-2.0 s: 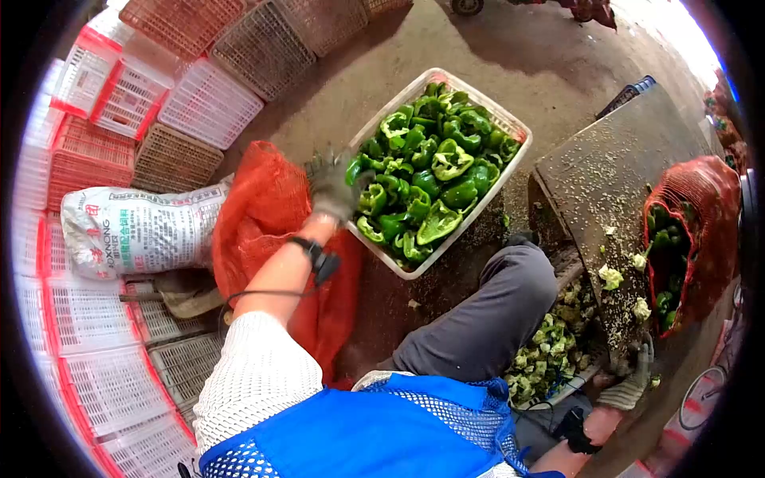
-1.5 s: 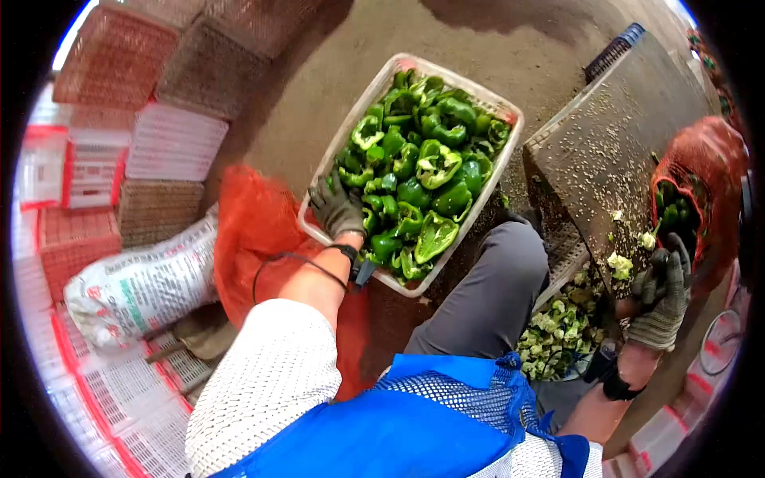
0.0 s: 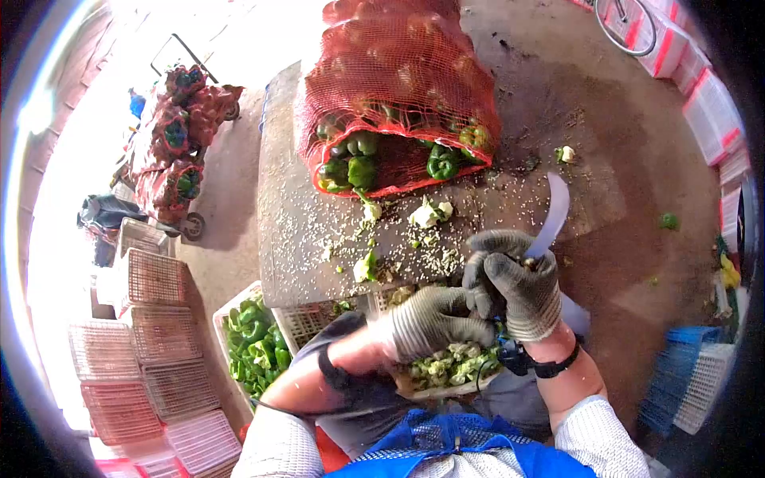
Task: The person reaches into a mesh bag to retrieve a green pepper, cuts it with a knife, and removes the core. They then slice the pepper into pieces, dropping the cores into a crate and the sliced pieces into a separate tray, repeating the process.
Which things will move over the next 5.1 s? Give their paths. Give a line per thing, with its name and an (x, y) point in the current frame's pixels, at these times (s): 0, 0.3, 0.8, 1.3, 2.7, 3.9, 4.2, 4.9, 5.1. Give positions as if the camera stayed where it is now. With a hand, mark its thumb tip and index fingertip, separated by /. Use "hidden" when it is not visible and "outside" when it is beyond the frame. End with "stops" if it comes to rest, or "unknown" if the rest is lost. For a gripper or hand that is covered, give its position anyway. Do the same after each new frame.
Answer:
curved knife: (544, 233) (532, 225) (526, 234) (481, 243) (453, 257) (458, 267) (460, 269) (445, 304) (441, 315)
green bell pepper: (335, 173) (341, 172) (345, 171) (359, 186) (430, 268) (423, 278) (422, 302) (425, 273) (381, 334)
red mesh bag of peppers: (394, 96) (403, 97) (394, 114) stops
left hand: (476, 313)/(483, 306) (368, 139)/(364, 126) (358, 180)/(343, 141) (376, 181)/(367, 177) (438, 271)/(422, 244) (439, 301)/(437, 274) (444, 326)/(439, 303) (417, 340)/(423, 283) (430, 321)/(446, 301)
right hand: (482, 256)/(468, 244) (504, 243)/(492, 236) (506, 254)/(497, 244) (469, 265)/(463, 258) (428, 292)/(434, 254) (452, 261)/(442, 260) (439, 286)/(438, 279) (460, 260)/(450, 249) (441, 304)/(437, 281)

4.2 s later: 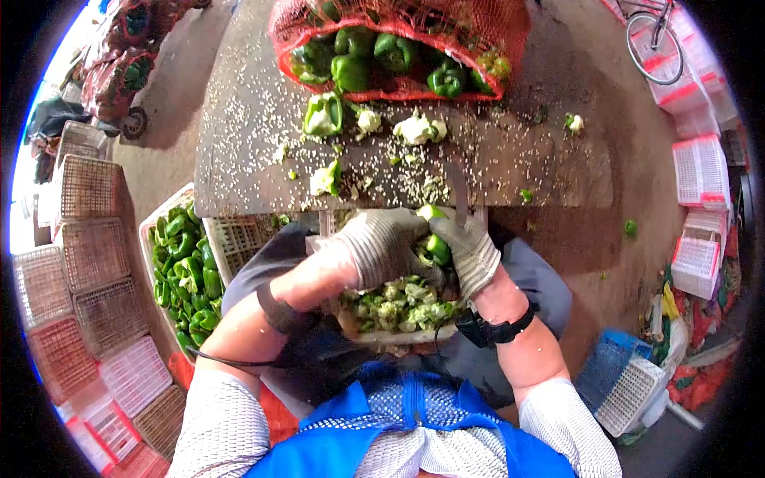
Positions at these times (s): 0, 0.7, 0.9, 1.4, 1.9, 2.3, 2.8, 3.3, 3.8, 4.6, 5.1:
curved knife: (459, 203) (442, 243) (436, 257) (418, 294) (446, 240) (488, 213) (521, 218) (514, 213) (483, 237) (427, 278) (372, 258)
green bell pepper: (435, 239) (459, 203) (448, 242) (175, 266) hidden hidden hidden hidden hidden hidden hidden
green pepper half: (323, 115) (323, 115) (323, 115) (323, 115) (323, 115) (339, 111) (413, 180) (472, 234) (480, 211) hidden hidden
left hand: (427, 269)/(422, 239) (401, 285)/(422, 211) (422, 263)/(456, 241) (192, 270)/(179, 256) (202, 255)/(194, 249) (326, 125)/(332, 111) (433, 207)/(426, 176) (468, 240)/(467, 236) (468, 252)/(459, 184) (213, 286)/(199, 266) (223, 259)/(202, 242)
right hand: (432, 219)/(426, 209) (480, 193)/(457, 175) (435, 242)/(427, 212) (415, 256)/(380, 244) (422, 258)/(393, 241) (461, 225)/(439, 225) (493, 244)/(495, 191) (490, 243)/(473, 198) (502, 225)/(478, 206) (432, 265)/(426, 227) (376, 237)/(381, 218)

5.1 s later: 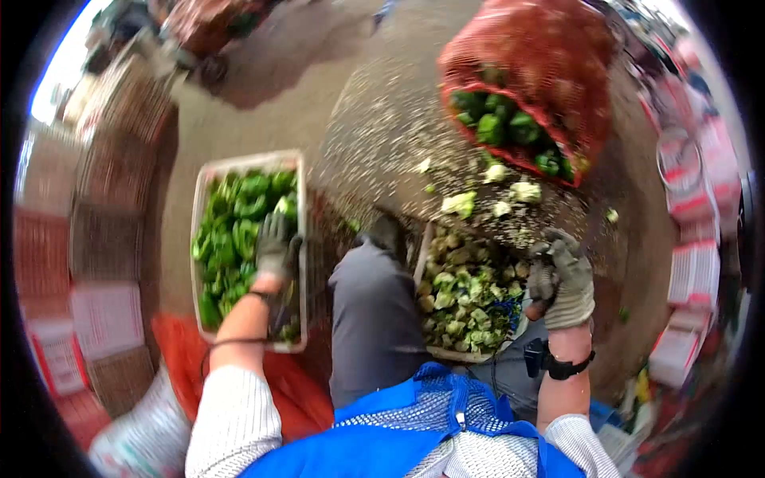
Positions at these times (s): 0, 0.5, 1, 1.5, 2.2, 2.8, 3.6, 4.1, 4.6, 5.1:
curved knife: (540, 257) (582, 245) (589, 261) (582, 259) (554, 243) (564, 243) (577, 242) (597, 251) (599, 246) (586, 246)
green bell pepper: (525, 128) (525, 128) (517, 121) (569, 219) (551, 233) (527, 172) (551, 236) (565, 245) (567, 244) (557, 242)
green pepper half: hidden hidden hidden hidden hidden hidden hidden hidden (487, 229) (467, 152)
left hand: (300, 238)/(281, 213) (436, 163)/(425, 154) (530, 133)/(517, 128) (595, 227)/(573, 199) (567, 257)/(553, 225) (533, 156)/(537, 163) (554, 232)/(544, 221) (551, 215)/(556, 229) (553, 222)/(552, 207) (525, 174)/(520, 152)
right hand: (558, 241)/(548, 234) (566, 250)/(555, 247) (581, 269)/(584, 243) (576, 270)/(570, 264) (544, 258)/(558, 230) (512, 269)/(516, 250) (557, 253)/(575, 220) (578, 258)/(578, 242) (586, 249)/(572, 244) (582, 248)/(560, 246)

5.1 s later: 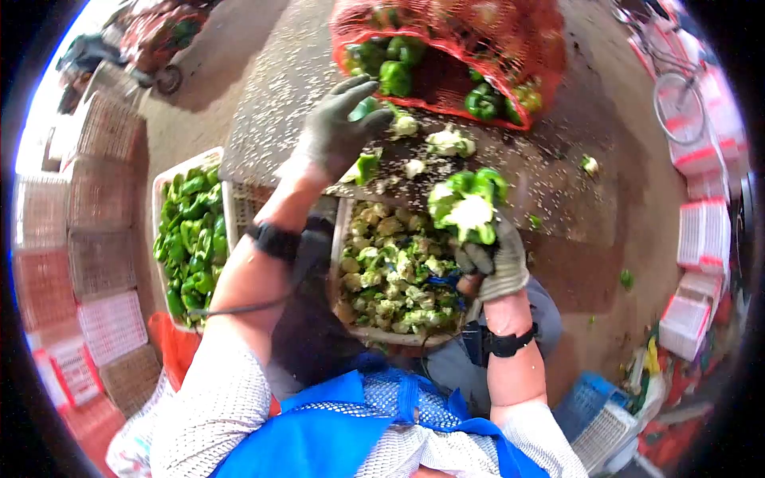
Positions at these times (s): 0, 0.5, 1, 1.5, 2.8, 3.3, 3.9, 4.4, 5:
curved knife: (518, 209) (503, 209) (488, 225) (493, 226) (329, 334) (295, 205) (497, 240) (572, 231) (534, 225)
green bell pepper: (467, 206) (471, 205) (464, 232) (464, 245) (145, 255) (173, 232) hidden hidden hidden
green pepper half: (363, 110) (338, 103) (338, 103) (338, 103) (338, 103) (338, 103) (338, 103) (347, 103) (411, 113)
left hand: (391, 122)/(388, 96) (458, 243)/(457, 205) (452, 265)/(455, 237) (449, 282)/(459, 258) (154, 254)/(147, 231) (182, 236)/(178, 225) (165, 191)/(162, 182) (348, 112)/(344, 104) (415, 139)/(406, 123)
right hand: (503, 214)/(475, 211) (475, 210)/(470, 204) (459, 236)/(472, 211) (462, 244)/(458, 235) (304, 331)/(305, 273) (287, 180)/(294, 181) (466, 244)/(454, 234) (544, 231)/(529, 222) (504, 237)/(516, 204)

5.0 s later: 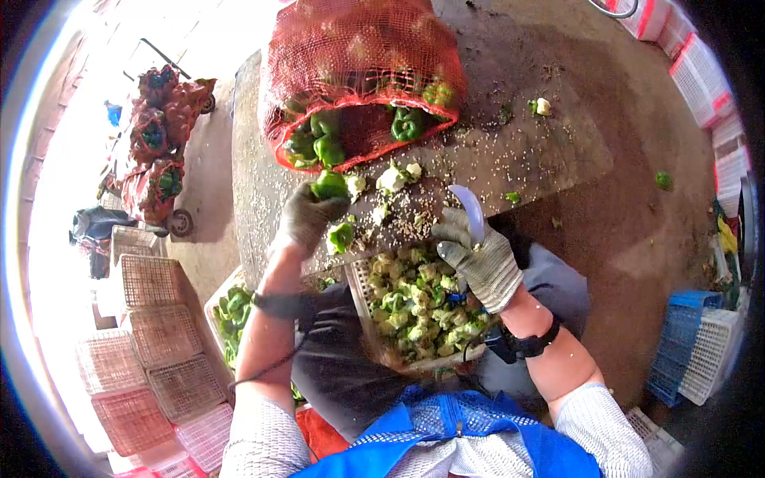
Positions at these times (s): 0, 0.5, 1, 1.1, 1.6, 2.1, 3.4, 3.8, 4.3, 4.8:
curved knife: (473, 219) (442, 239) (429, 245) (429, 246) (465, 215) hidden (270, 288) (394, 233) (477, 223) (490, 237)
green pepper half: (330, 185) (415, 251) (407, 263) (405, 263) (436, 247) (394, 269) hidden hidden hidden hidden
pale pepper core piece: hidden hidden hidden hidden (389, 224) (429, 192) stops
left hand: (348, 202)/(338, 191) (424, 277)/(414, 240) (423, 292)/(423, 264) (423, 298)/(424, 270) (383, 261)/(384, 248) (412, 316)/(384, 233) (244, 330)/(237, 325) (244, 328)/(235, 320) (337, 104)/(342, 105) (293, 88)/(285, 72)
right hand: (440, 249)/(449, 209) (395, 289)/(414, 215) (394, 289)/(400, 232) (395, 296)/(402, 230) (424, 239)/(429, 238) (416, 241)/(408, 237) (257, 299)/(282, 284) (369, 257)/(378, 224) (455, 249)/(451, 213) (470, 252)/(462, 231)

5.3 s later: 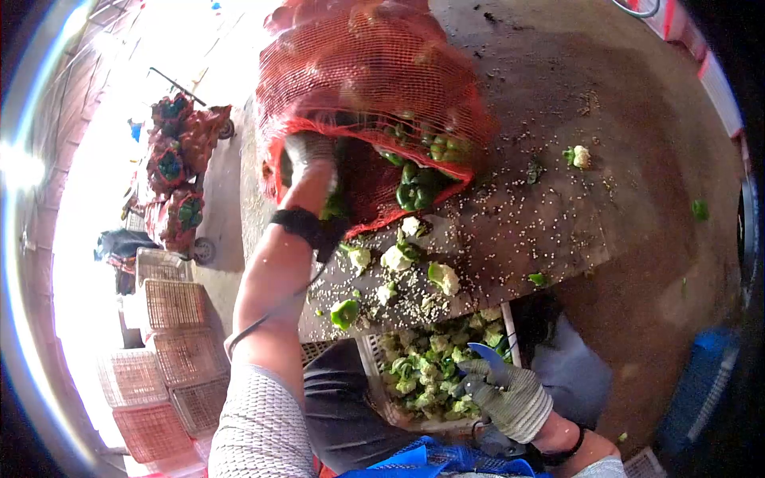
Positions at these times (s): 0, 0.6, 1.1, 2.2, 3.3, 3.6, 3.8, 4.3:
curved knife: (495, 364) (466, 375) (447, 365) hidden (366, 331) hidden hidden hidden
large green bell pepper: hidden hidden (311, 302) (271, 364) (347, 354) (381, 351) (416, 336) (382, 319)
long green pepper slice: hidden hidden hidden hidden (322, 328) (289, 307) (230, 332) hidden
red mesh bag of peppers: (373, 108) (357, 129) stops
left hand: (340, 126)/(332, 111) (391, 175)/(387, 158) (320, 303)/(315, 278) (282, 376)/(237, 339) (297, 311)/(329, 305) (260, 299)/(289, 286) (207, 332)/(224, 314) (228, 378)/(229, 373)
right hand: (467, 386)/(463, 354) (441, 391)/(433, 359) (429, 386)/(424, 353) (310, 362)/(319, 345) (341, 364)/(346, 320) (385, 358)/(392, 318) (419, 329)/(415, 318) (378, 317)/(382, 309)

